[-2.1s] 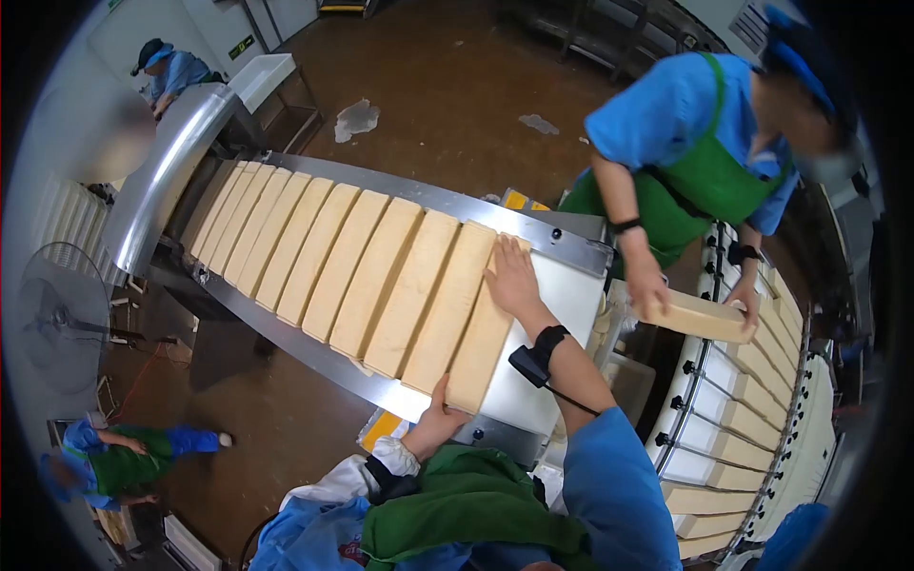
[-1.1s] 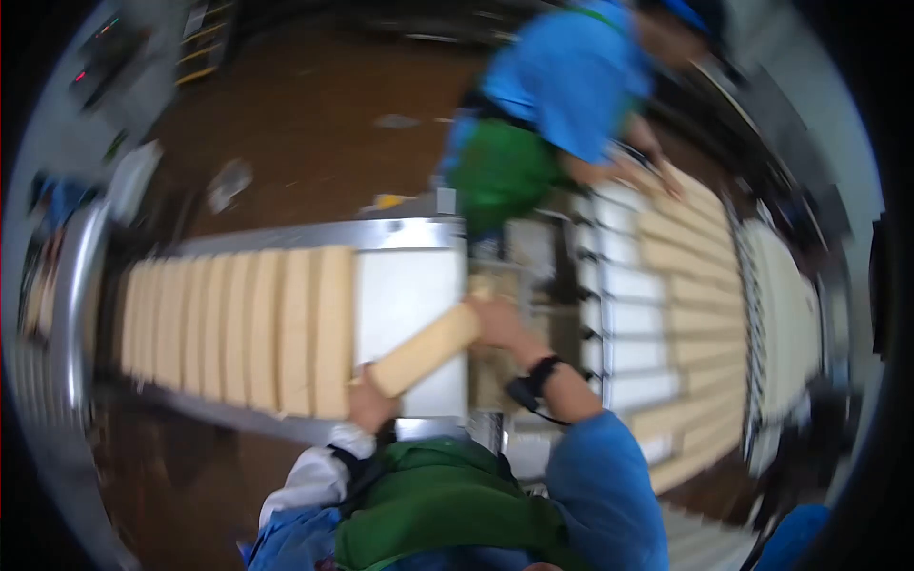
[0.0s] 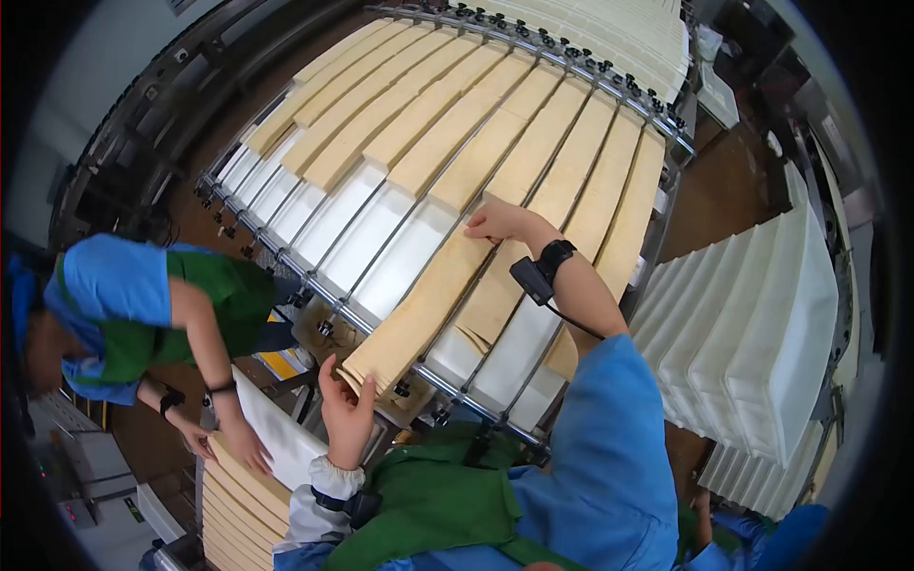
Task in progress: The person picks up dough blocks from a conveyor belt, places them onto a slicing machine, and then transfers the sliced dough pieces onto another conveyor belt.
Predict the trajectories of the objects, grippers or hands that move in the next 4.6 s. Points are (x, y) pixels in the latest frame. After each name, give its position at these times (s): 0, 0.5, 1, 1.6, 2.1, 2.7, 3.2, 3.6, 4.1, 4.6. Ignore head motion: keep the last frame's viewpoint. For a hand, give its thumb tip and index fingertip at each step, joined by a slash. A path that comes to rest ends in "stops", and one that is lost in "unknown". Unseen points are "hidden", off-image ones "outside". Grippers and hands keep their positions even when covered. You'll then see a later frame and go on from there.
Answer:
long dough block: (421, 310) (423, 308) (422, 305) (421, 302) (442, 275) (464, 244) stops
long dough block: (258, 493) (258, 493) (258, 493) (258, 493) (258, 493) (258, 493) (258, 493) (279, 465) (276, 464) (296, 451)
thick dough chunk: hidden hidden hidden (469, 231) (535, 202) (376, 340) hidden hidden hidden hidden
thin dough scrap: hidden hidden hidden hidden (392, 339) (356, 364) hidden hidden hidden hidden
left hand: (368, 379)/(335, 354) (363, 380)/(336, 358) (365, 379)/(338, 357) (368, 377)/(341, 355) (399, 344)/(382, 329) (349, 376)/(328, 367) (326, 511)/(309, 515) (311, 523)/(298, 513) (308, 509)/(294, 499) (300, 489)/(277, 483)
right hand: (465, 234)/(474, 235) (479, 253)/(469, 239) (482, 263)/(470, 231) (481, 254)/(467, 209) (542, 209)/(537, 179) (396, 349)/(363, 316) (248, 433)/(235, 414) (233, 463)/(216, 445) (227, 448)/(216, 425) (302, 425)/(272, 408)

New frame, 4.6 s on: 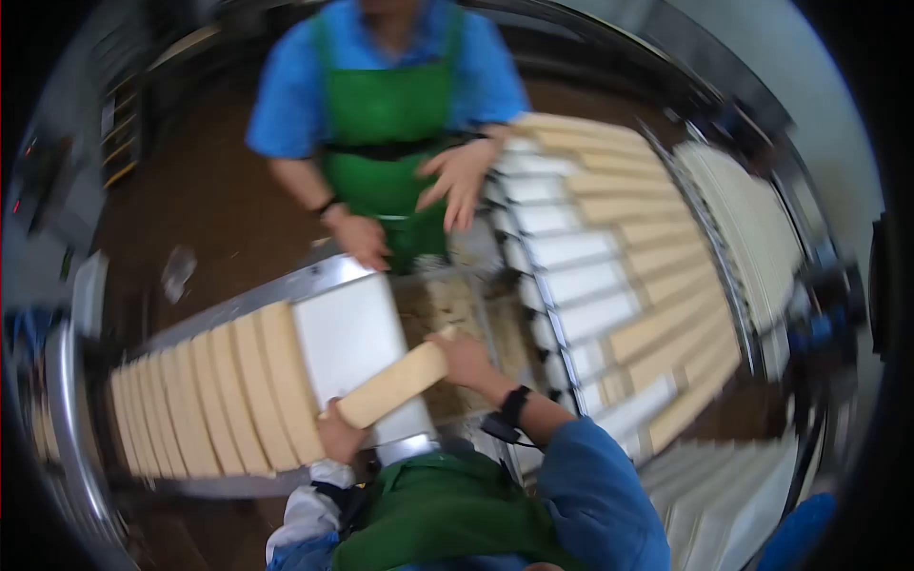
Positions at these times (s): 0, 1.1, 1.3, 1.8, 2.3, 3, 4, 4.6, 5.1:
long dough block: (393, 385) (658, 409) (664, 409) (667, 396) (685, 385) hidden hidden hidden hidden
long dough block: (263, 393) (263, 393) (263, 393) (263, 393) (263, 393) (302, 387) (357, 381) (544, 333) (624, 307)
small dough scrap: hidden hidden hidden (608, 412) (576, 393) hidden hidden hidden hidden
left hand: (367, 422)/(340, 400) (621, 435)/(618, 407) (611, 431)/(611, 408) (608, 427)/(604, 399) (572, 402)/(562, 373) (350, 461)/(315, 444) (352, 443)/(319, 410) (488, 375)/(474, 336) (591, 326)/(579, 297)
right hand: (440, 369)/(428, 336) (665, 416)/(681, 386) (638, 434)/(652, 408) (627, 427)/(643, 404) (610, 424)/(637, 389) (292, 353)/(281, 321) (373, 343)/(382, 298) (578, 331)/(587, 299) (610, 299)/(632, 285)

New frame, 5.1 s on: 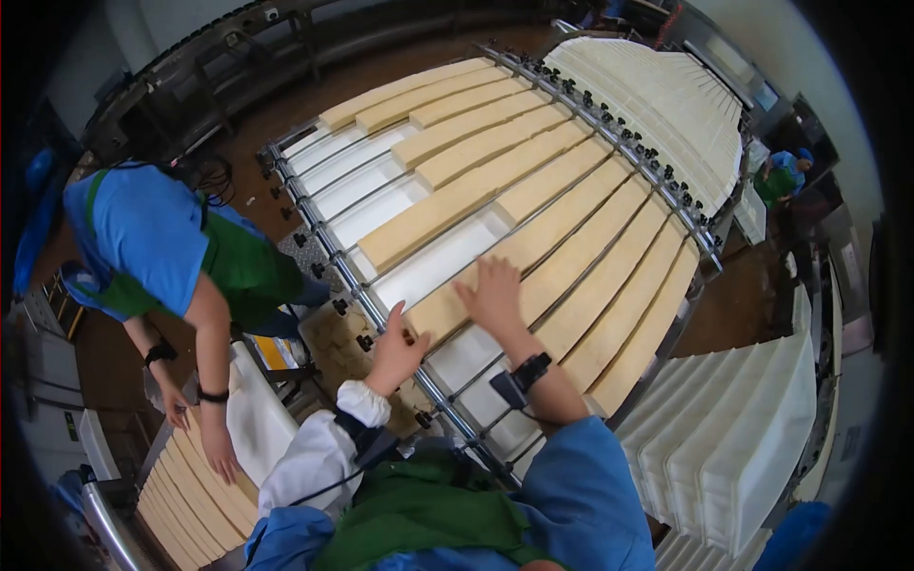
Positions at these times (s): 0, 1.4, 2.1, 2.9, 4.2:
long dough block: (207, 485) (221, 475) (228, 478) (266, 464) (445, 252)
left hand: (428, 337)/(403, 306) (268, 523)/(248, 522) (258, 518)/(250, 505) (273, 496)/(249, 483) (392, 295)/(377, 273)
right hand: (458, 284)/(483, 254) (206, 474)/(191, 458) (192, 445)/(184, 422) (292, 440)/(275, 419) (474, 343)/(485, 312)

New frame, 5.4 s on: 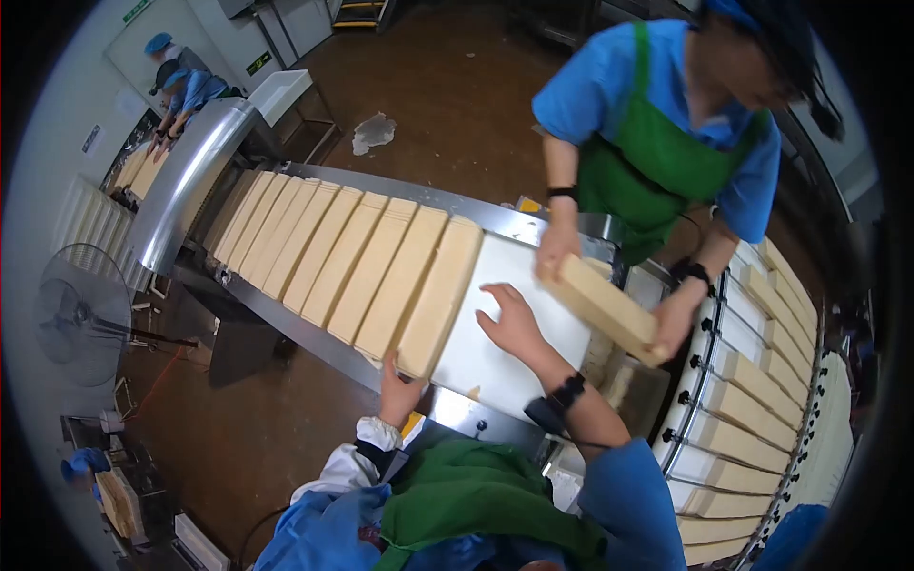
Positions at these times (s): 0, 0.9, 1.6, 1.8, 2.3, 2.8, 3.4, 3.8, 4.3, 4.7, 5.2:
long dough block: (438, 298) (444, 309) (484, 330) (489, 331) (482, 338) (480, 341) (696, 471) (715, 475) (713, 478) (709, 476) (723, 486)
dough end piece: hidden hidden hidden (554, 303) (571, 312) hidden hidden hidden hidden hidden hidden
left hand: (423, 377)/(397, 351) (423, 371)/(413, 342) (432, 372)/(429, 329) (436, 372)/(430, 329) (440, 376)/(430, 330) (460, 381)/(449, 335) (666, 487)/(685, 447) (687, 480)/(694, 448) (678, 462)/(696, 439) (668, 455)/(702, 415) (589, 437)/(596, 395)
right hand: (481, 313)/(485, 290) (447, 254)/(466, 237) (537, 281)/(557, 292) (544, 287)/(560, 294) (577, 304)/(606, 294) (508, 329)/(508, 304) (709, 475)/(726, 457) (705, 474)/(720, 470) (680, 474)/(705, 464) (673, 461)/(708, 455) unknown

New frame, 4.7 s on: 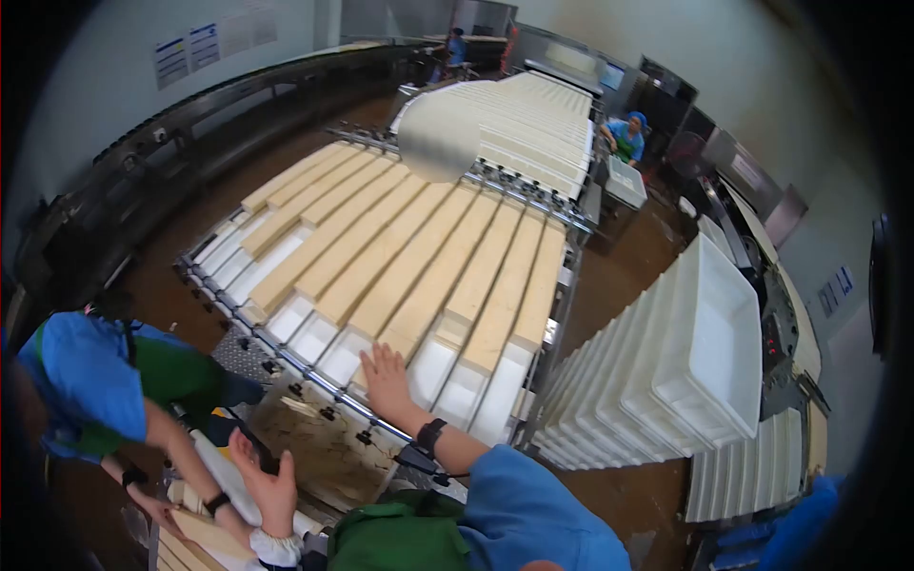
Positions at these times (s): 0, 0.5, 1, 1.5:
left hand: (283, 457)/(237, 428) (267, 520)/(231, 508) (268, 523)/(234, 511) (274, 558)/(244, 553)
right hand: (368, 390)/(365, 350) (426, 377)/(499, 354) (458, 282)/(501, 249) (269, 440)/(258, 423)

